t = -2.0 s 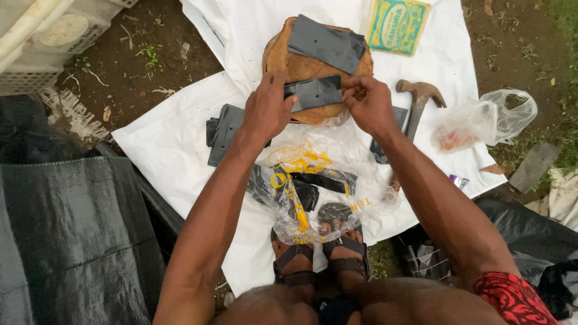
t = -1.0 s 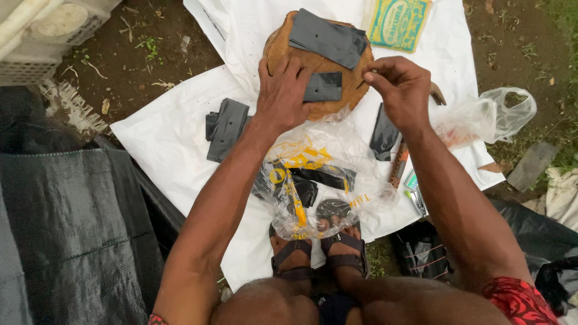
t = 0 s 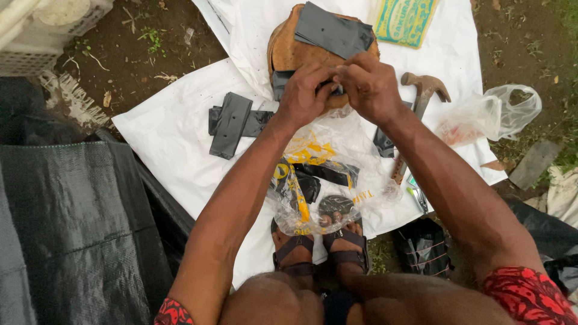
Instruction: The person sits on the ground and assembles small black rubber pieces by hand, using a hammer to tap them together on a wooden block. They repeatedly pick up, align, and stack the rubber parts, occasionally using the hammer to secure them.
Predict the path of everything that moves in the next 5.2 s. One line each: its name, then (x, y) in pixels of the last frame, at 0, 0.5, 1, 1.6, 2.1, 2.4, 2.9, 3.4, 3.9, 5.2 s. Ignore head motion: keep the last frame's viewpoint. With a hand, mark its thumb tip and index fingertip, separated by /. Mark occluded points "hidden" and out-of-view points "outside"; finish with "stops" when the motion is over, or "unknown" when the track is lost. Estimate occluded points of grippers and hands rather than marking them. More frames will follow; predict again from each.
claw hammer with orange grip: (416, 116) (413, 119) (429, 113) (406, 101) (387, 105) (383, 105) (377, 105) (370, 112) (349, 86) (458, 97)
metal nail: (332, 78) (334, 71) (334, 80) (326, 74) (333, 79) (332, 81) (332, 82) (332, 83) (332, 84) (396, 101)
black rubber strip stack: (307, 85) (310, 81) (309, 82) (309, 84) (309, 86) (309, 87) (307, 87) (304, 87) (301, 89) (328, 86)
left hand: (330, 86)/(336, 73) (329, 80)/(334, 72) (324, 83)/(335, 73) (327, 81)/(329, 77) (323, 86)/(334, 75) (326, 86)/(333, 80) (324, 88)/(332, 82) (323, 86)/(329, 81) (325, 88)/(330, 78) (325, 96)/(318, 66)
right hand: (336, 72)/(337, 72) (406, 114)/(429, 114) (419, 108)/(434, 107) (388, 103)/(409, 95) (377, 119)/(391, 111) (376, 115)/(389, 108) (370, 116)/(383, 117) (363, 120)/(372, 109) (329, 91)/(335, 86) (413, 90)/(420, 97)

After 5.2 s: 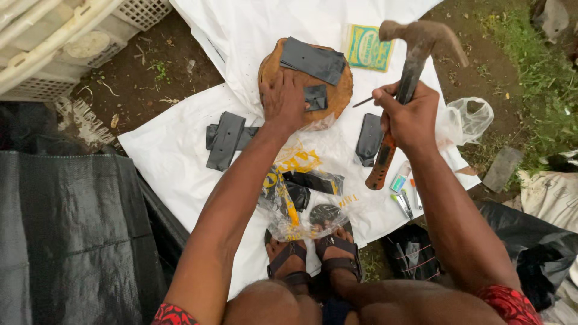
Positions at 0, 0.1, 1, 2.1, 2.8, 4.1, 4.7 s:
claw hammer with orange grip: (406, 88) (403, 98) (403, 113) (393, 105) (383, 117) stops
metal nail: (363, 102) (363, 109) (363, 118) (363, 122) (363, 115) (357, 124) (359, 123)
black rubber strip stack: (308, 98) (309, 104) (229, 191) (244, 106) stops
black rubber strip stack: (312, 60) (312, 60) (312, 60) (317, 69) (313, 67) (323, 77) (316, 89)
left hand: (308, 109)/(300, 84) (307, 107)/(295, 81) (245, 125)/(219, 100) (296, 64)/(309, 50) (306, 75)/(308, 61) (303, 78)/(313, 64) (297, 87)/(295, 74)
right hand: (375, 92)/(382, 97) (374, 99)/(380, 104) (375, 106)/(381, 111) (373, 107)/(378, 111) (372, 112)/(398, 93) (335, 85)/(341, 72) (335, 88)/(345, 86)

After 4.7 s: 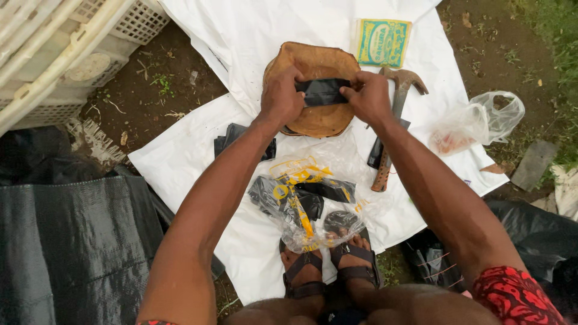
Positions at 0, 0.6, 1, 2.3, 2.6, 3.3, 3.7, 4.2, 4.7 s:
claw hammer with orange grip: (394, 116) (394, 116) (394, 116) (394, 116) (392, 117) (407, 112) (398, 100) (370, 108) (373, 119)
metal nail: (368, 125) (374, 113) (373, 91) (329, 80) (328, 81) (325, 81) (332, 86) stops
black rubber strip stack: (322, 91) (322, 88) (314, 90) (312, 90) (314, 90) (314, 91) (312, 91) stops
left hand: (302, 92)/(299, 79) (317, 88)/(317, 68) (332, 96)/(334, 86) (331, 90)/(329, 85) (330, 91)/(330, 86) (328, 91)/(329, 86) (328, 93)/(331, 86) stops
right hand: (342, 90)/(352, 88) (372, 112)/(389, 114) (377, 86)/(378, 90) (391, 106)/(400, 105) (387, 117)/(403, 118) (400, 103)/(397, 104) (386, 100)/(395, 91) (363, 121)/(374, 111) (360, 124)/(369, 108)

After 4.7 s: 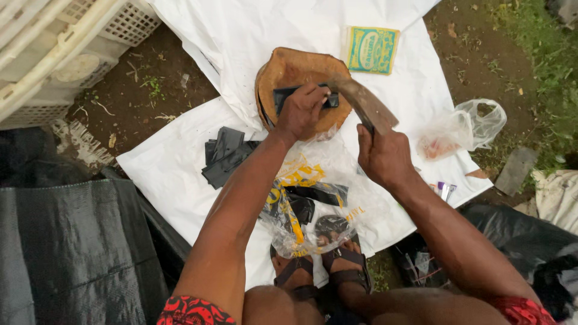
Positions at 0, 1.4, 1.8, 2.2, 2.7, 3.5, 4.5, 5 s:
claw hammer with orange grip: (369, 125) (385, 140) stops
black rubber strip stack: (305, 97) (293, 86) (298, 89) (306, 108) (260, 134) (205, 187) (226, 211) (226, 211)
clear plastic bag with yellow print: (305, 200) (305, 200) (305, 200) (305, 200) (305, 200) (305, 200) (299, 207) (297, 210)
left hand: (321, 100)/(326, 93) (323, 101)/(323, 92) (313, 101)/(320, 79) (313, 110)/(304, 76) (277, 123)/(270, 108) (228, 185)/(215, 159) (278, 228)/(278, 202) (287, 235)/(292, 206)
right hand: (356, 128)/(364, 113) (324, 88)/(320, 85) (343, 67)/(344, 50) (328, 104)/(333, 79) (294, 117)/(288, 106) (266, 155)/(267, 147) (311, 225)/(309, 200) (312, 248)/(299, 234)

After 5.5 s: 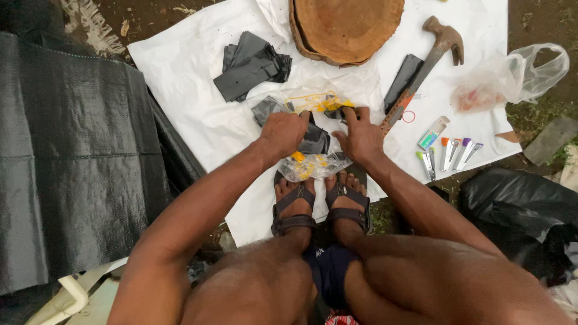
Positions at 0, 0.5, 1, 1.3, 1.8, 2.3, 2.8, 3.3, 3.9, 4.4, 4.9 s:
metal nail: hidden hidden hidden hidden (437, 78) (453, 75) hidden hidden hidden outside hidden
black rubber strip: hidden (310, 124) (328, 82) (345, 81) (365, 47) (352, 51) (366, 69) (342, 58) (335, 36) outside outside
black rubber strip: (341, 113) (346, 108) (400, 82) (364, 93) (395, 72) (420, 62) (358, 66) (337, 61) (333, 41) outside outside
left hand: (300, 131)/(300, 120) (309, 143)/(312, 132) (315, 99)/(313, 92) (331, 101)/(326, 90) (326, 52)/(319, 31) (319, 43)/(303, 14) (336, 56)/(332, 24) (321, 46)/(310, 16) (308, 43)/(298, 9) (313, 7)/outside outside
right hand: (337, 135)/(346, 110) (352, 114)/(356, 114) (410, 91)/(406, 87) (375, 98)/(380, 100) (405, 78)/(408, 89) (425, 70)/(423, 73) (368, 70)/(374, 64) (362, 84)/(361, 63) (369, 48)/(372, 46) (375, 6)/outside outside

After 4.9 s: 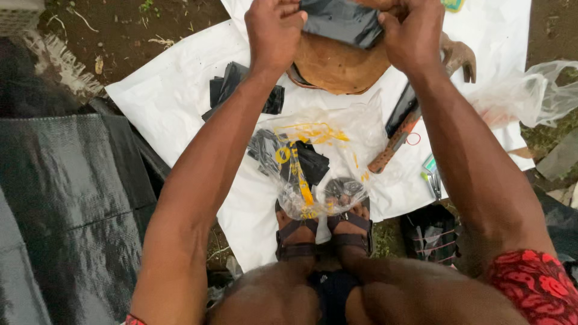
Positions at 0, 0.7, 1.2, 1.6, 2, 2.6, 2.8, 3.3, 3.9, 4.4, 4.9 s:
clear plastic bag with yellow print: (316, 162) (303, 164) (297, 163) (300, 163) (300, 172) (341, 283) stops
black rubber strip: (340, 21) (347, 43) (353, 62) (353, 62) (353, 62) (353, 62) (353, 62) (353, 62) (353, 62) (353, 62) hidden
black rubber strip: (340, 21) (347, 43) (353, 62) (353, 62) (353, 62) (353, 62) (353, 62) (353, 62) (353, 62) (353, 62) hidden
bunch of black rubber strips: (310, 164) (296, 164) (288, 151) (291, 150) (306, 150) (348, 138) (318, 135) (320, 92) (332, 80) (316, 80) (321, 74)
left hand: (303, 15)/outside (271, 182)/(274, 173) (276, 167)/(280, 129) (274, 172)/(278, 135) (275, 173)/(287, 128) (313, 197)/(328, 160) (329, 154)/(352, 117) (328, 89)/(346, 63) (332, 106)/(338, 77) (324, 102)/(322, 68) (329, 101)/(325, 68)
right hand: (386, 19)/(381, 6) (309, 173)/(311, 158) (288, 168)/(298, 142) (290, 164)/(289, 146) (326, 155)/(333, 146) (365, 163)/(357, 135) (344, 157)/(339, 136) (376, 104)/(378, 89) (380, 90)/(385, 86) (458, 68)/(462, 66) (374, 94)/(381, 92)

